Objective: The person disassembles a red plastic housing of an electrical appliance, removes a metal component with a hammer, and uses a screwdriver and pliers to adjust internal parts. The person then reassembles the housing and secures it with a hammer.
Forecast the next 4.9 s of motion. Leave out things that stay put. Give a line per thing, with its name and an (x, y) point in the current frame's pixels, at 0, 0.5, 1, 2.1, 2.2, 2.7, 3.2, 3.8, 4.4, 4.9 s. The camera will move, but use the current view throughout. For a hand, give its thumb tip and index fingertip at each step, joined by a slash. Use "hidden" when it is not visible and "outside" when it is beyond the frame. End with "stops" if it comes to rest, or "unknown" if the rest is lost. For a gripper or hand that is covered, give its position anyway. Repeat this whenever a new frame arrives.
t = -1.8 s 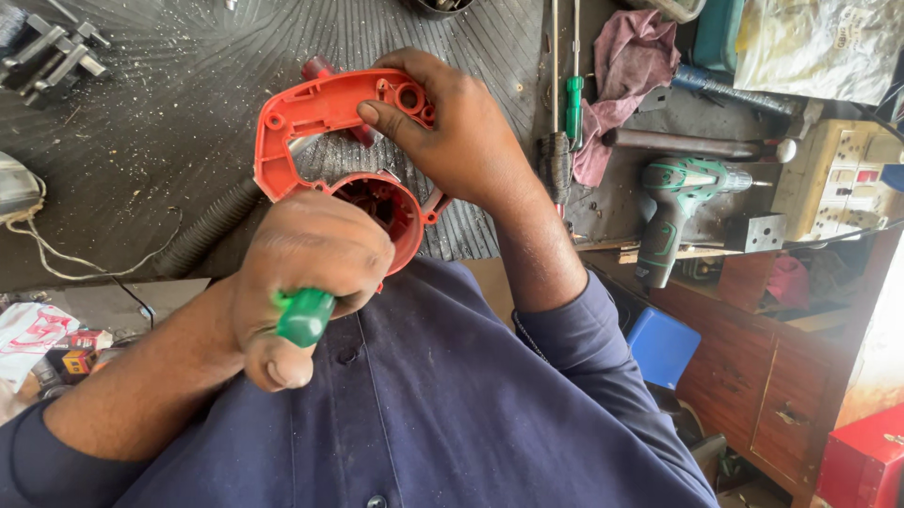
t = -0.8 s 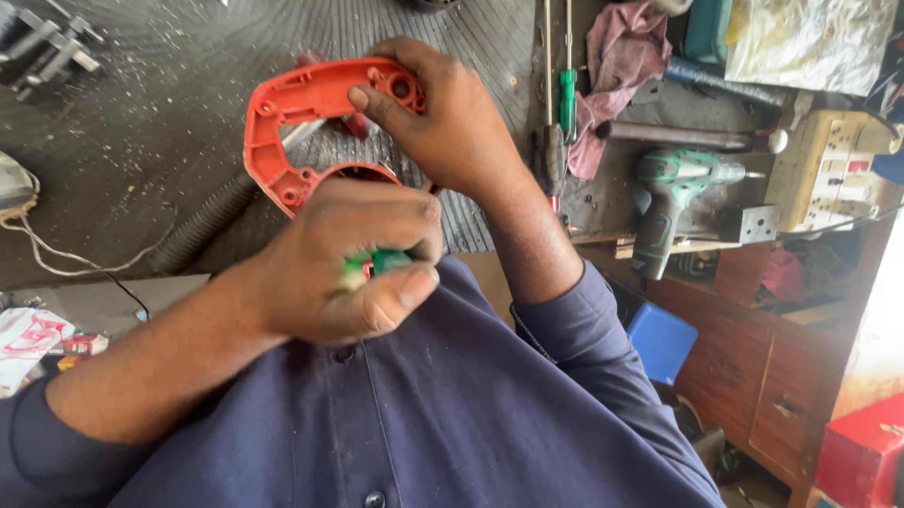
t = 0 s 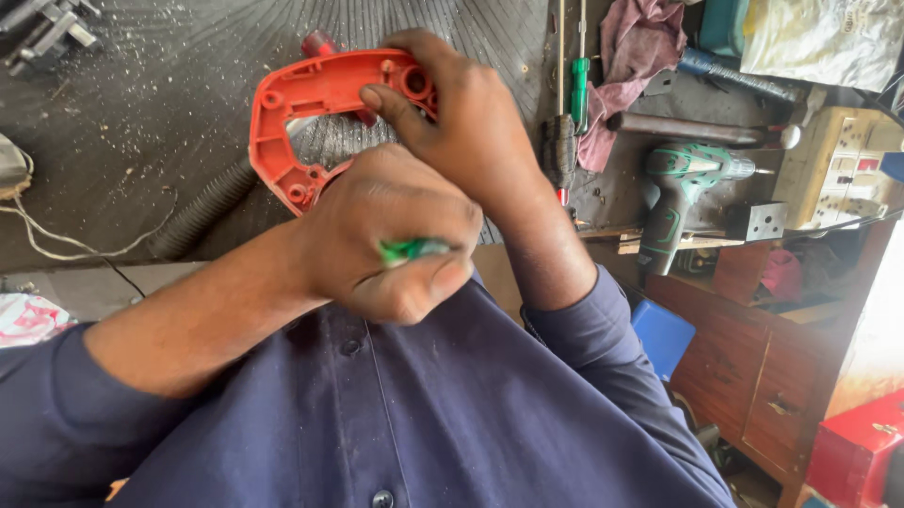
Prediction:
red plastic motor housing: (328, 127) (350, 172) (337, 158) (331, 191) (328, 193) (321, 202) (421, 186) (475, 174) (499, 207) (462, 251)
long screwdriver with green handle and yellow shaft: (410, 250) (251, 300) (343, 278) (303, 330) (302, 331) (288, 375) (281, 240) (96, 230) (186, 89) (186, 89)
small black round brush holder: hidden hidden hidden hidden hidden hidden hidden (403, 176) (444, 226) (401, 290)
left hand: (449, 272)/(425, 262) (251, 324)/(299, 302) (367, 307)/(362, 290) (302, 430)/(289, 398) (293, 435)/(279, 401) (343, 380)/(302, 375) (146, 372)/(79, 372) (160, 262)/(131, 253) (388, 255)/(385, 172) (407, 245)/(429, 199)
right hand: (360, 94)/(387, 42) (361, 114)/(384, 59) (357, 109)/(383, 57) (357, 121)/(388, 96) (356, 122)/(385, 97) (357, 126)/(391, 105) (493, 140)/(506, 107) (517, 249)/(534, 113) (522, 271)/(561, 149) (493, 315)/(504, 180)

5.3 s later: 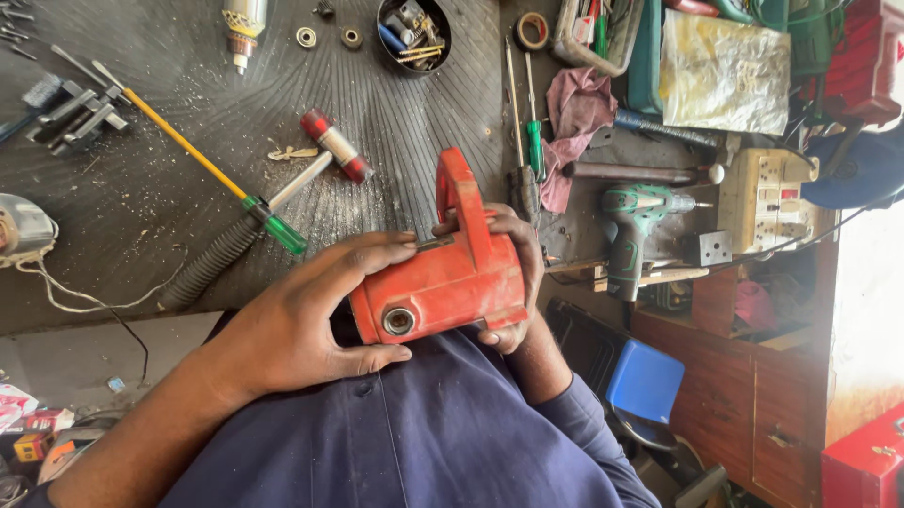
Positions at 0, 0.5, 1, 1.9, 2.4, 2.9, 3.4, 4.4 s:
red plastic motor housing: (444, 279) (443, 290) (422, 269) (389, 267) (390, 259) (384, 257) (389, 236) (406, 232)
long screwdriver with green handle and yellow shaft: (205, 161) (205, 161) (205, 161) (205, 161) (88, 229) (262, 363) (165, 306) (169, 285)
small black round brush holder: (400, 320) (398, 343) (397, 316) (347, 305) (346, 291) (339, 287) hidden hidden
left hand: (401, 363)/(406, 248) (396, 374)/(400, 268) (381, 345)/(385, 253) (258, 232)/(290, 193) (167, 225)/(175, 215) (218, 463)/(211, 438) (154, 303)/(157, 291) (163, 279)/(159, 286)
right hand: (477, 338)/(483, 220) (479, 358)/(487, 236) (495, 332)/(491, 190) (418, 326)/(447, 190) (412, 319)/(435, 194) (406, 318)/(428, 192) (354, 327)/(409, 207) (372, 333)/(449, 196)

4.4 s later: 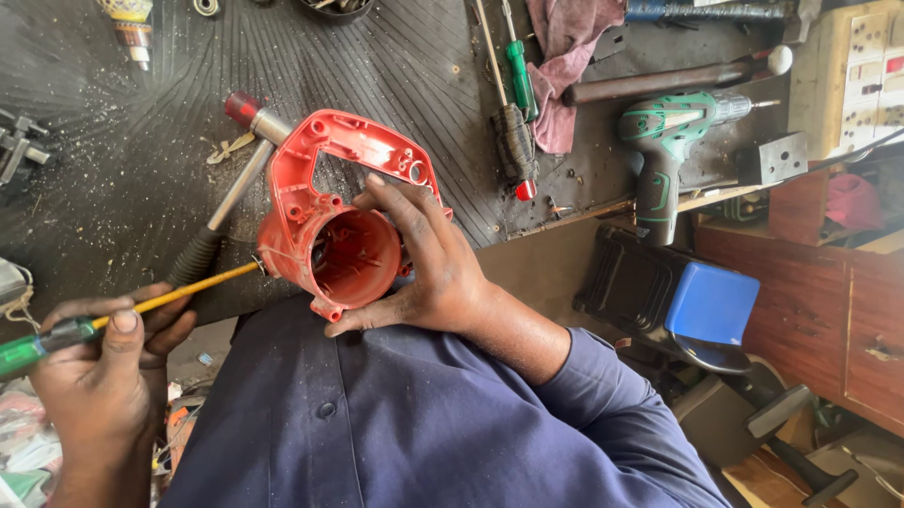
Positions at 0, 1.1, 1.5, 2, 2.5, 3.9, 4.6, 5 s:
long screwdriver with green handle and yellow shaft: (138, 309) (140, 313) (168, 341) (136, 320) (150, 318) (146, 316) (148, 324) (148, 306)
left hand: (126, 307)/(128, 312) (135, 310)/(127, 318) (217, 319)/(180, 318) (175, 299)/(157, 295) (141, 334)/(130, 330) (144, 316)/(114, 317) (145, 322)/(113, 330) (141, 303)/(122, 312)
right hand: (334, 339)/(375, 178) (351, 340)/(357, 207) (361, 309)/(374, 177) (339, 317)/(351, 183) (318, 336)/(332, 191) (321, 341)/(332, 195) (324, 339)/(331, 200) (325, 334)/(341, 193)

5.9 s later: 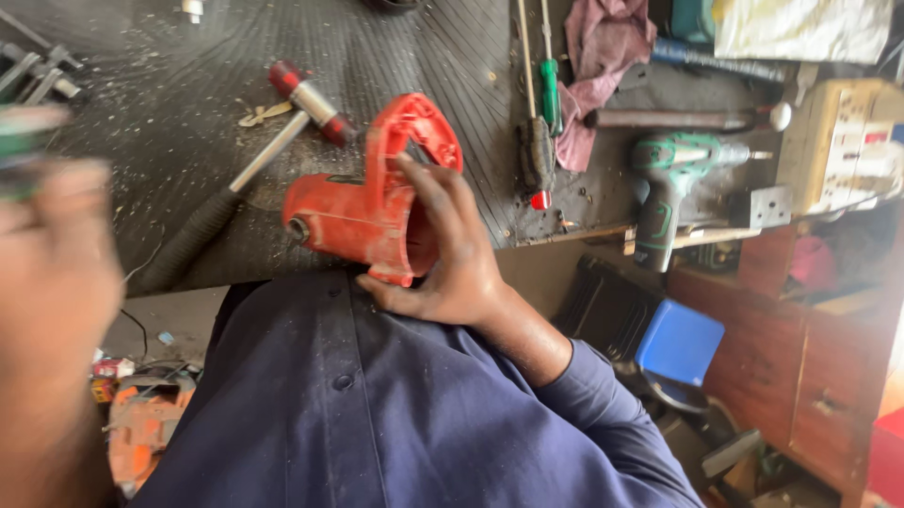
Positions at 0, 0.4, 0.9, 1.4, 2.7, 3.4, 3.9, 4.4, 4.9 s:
red plastic motor housing: (370, 209) (423, 221) (395, 204) (328, 123) (301, 197) (300, 201) (296, 208) (294, 207) (289, 210)
long screwdriver with green handle and yellow shaft: (28, 148) (154, 150) (130, 161) (16, 156) (85, 302) (138, 295) (133, 319) (99, 348) (119, 362)
small black round brush holder: (298, 229) (378, 244) (325, 224) hidden hidden hidden hidden hidden hidden
left hand: (149, 183)/(86, 144) (198, 126)/(194, 85) (159, 120)/(153, 99) (53, 183)/outside outside/(174, 308) (89, 347)/(215, 307) (122, 371)/(199, 322) (82, 413)/(140, 363) (118, 435)/(136, 388)
right hand: (370, 280)/(408, 158) (449, 278)/(478, 149) (395, 278)/(430, 157) (398, 117)/(461, 10) (377, 171)/(371, 146) (367, 157)/(368, 130) (368, 153)/(366, 127) (369, 144)/(363, 119) (341, 143)/(362, 137)

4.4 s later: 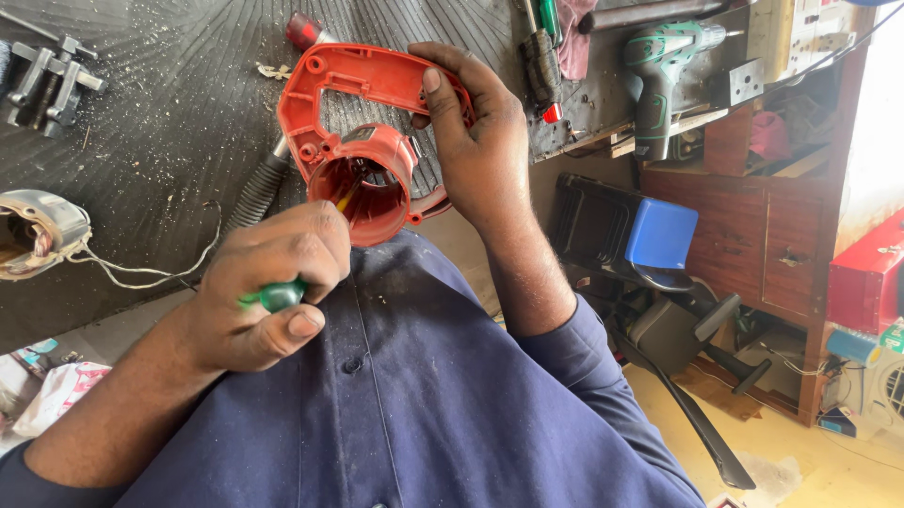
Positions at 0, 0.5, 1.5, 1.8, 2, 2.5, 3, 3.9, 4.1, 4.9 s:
red plastic motor housing: (367, 148) (365, 151) (343, 147) (342, 150) (342, 150) (348, 148) (346, 146) (343, 155) stops
long screwdriver with green handle and yellow shaft: (290, 282) (297, 297) (258, 280) (285, 280) (304, 284) (298, 292) (295, 287) (299, 298) (298, 296) (300, 284)
left hand: (316, 325)/(308, 297) (332, 344)/(308, 319) (277, 318)/(284, 300) (317, 323)/(308, 298) (341, 328)/(319, 303) (329, 343)/(309, 317) (315, 360)/(301, 329) (328, 374)/(309, 333) (330, 371)/(311, 330) (314, 388)/(287, 356)
right hand: (431, 71)/(415, 49) (408, 74)/(415, 68) (380, 64)/(392, 57) (374, 65)/(385, 57) (373, 69)/(384, 61) (381, 66)/(390, 57) (377, 64)/(389, 56) (371, 77)/(384, 61) (373, 76)/(386, 61) (379, 88)/(390, 69)

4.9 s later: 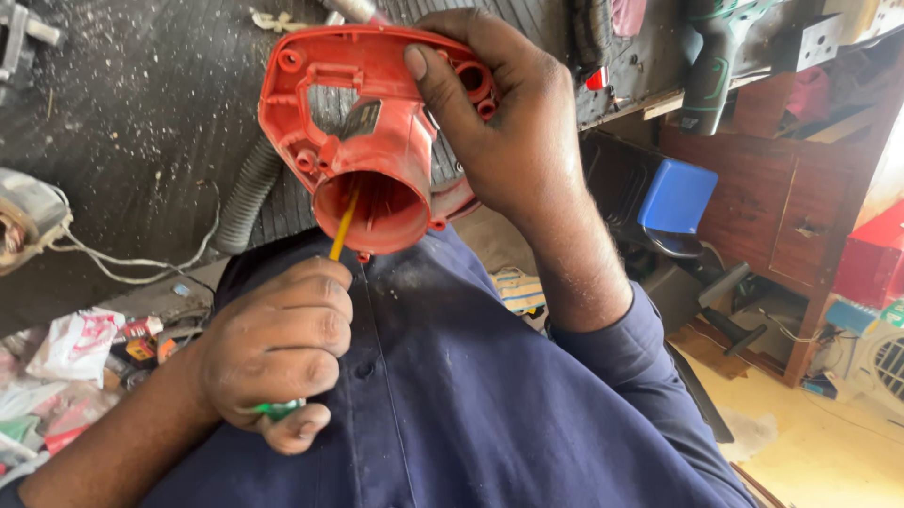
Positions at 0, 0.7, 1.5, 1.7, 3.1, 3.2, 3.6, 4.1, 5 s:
red plastic motor housing: (373, 141) (367, 148) (365, 153) (364, 154) (363, 167) (371, 159) (367, 159) (469, 64) (502, 72)
long screwdriver with green handle and yellow shaft: (319, 296) (358, 316) (383, 317) (394, 321) (400, 317) (400, 310) (398, 294) outside (230, 29)
small black round brush holder: hidden hidden hidden hidden hidden hidden hidden (385, 101) (440, 115)
left hand: (339, 417)/(307, 379) (417, 476)/(370, 403) (450, 460)/(408, 394) (457, 482)/(418, 404) (476, 412)/(438, 382) (473, 436)/(429, 400) (475, 403)/(429, 370) (379, 358)/(331, 349) (442, 140)/(438, 101)
right hand: (414, 58)/(426, 31) (409, 57)/(422, 37) (401, 65)/(413, 41) (400, 67)/(413, 46) (384, 87)/(394, 46) (388, 78)/(400, 35) (379, 81)/(384, 41) outside (492, 145)/outside

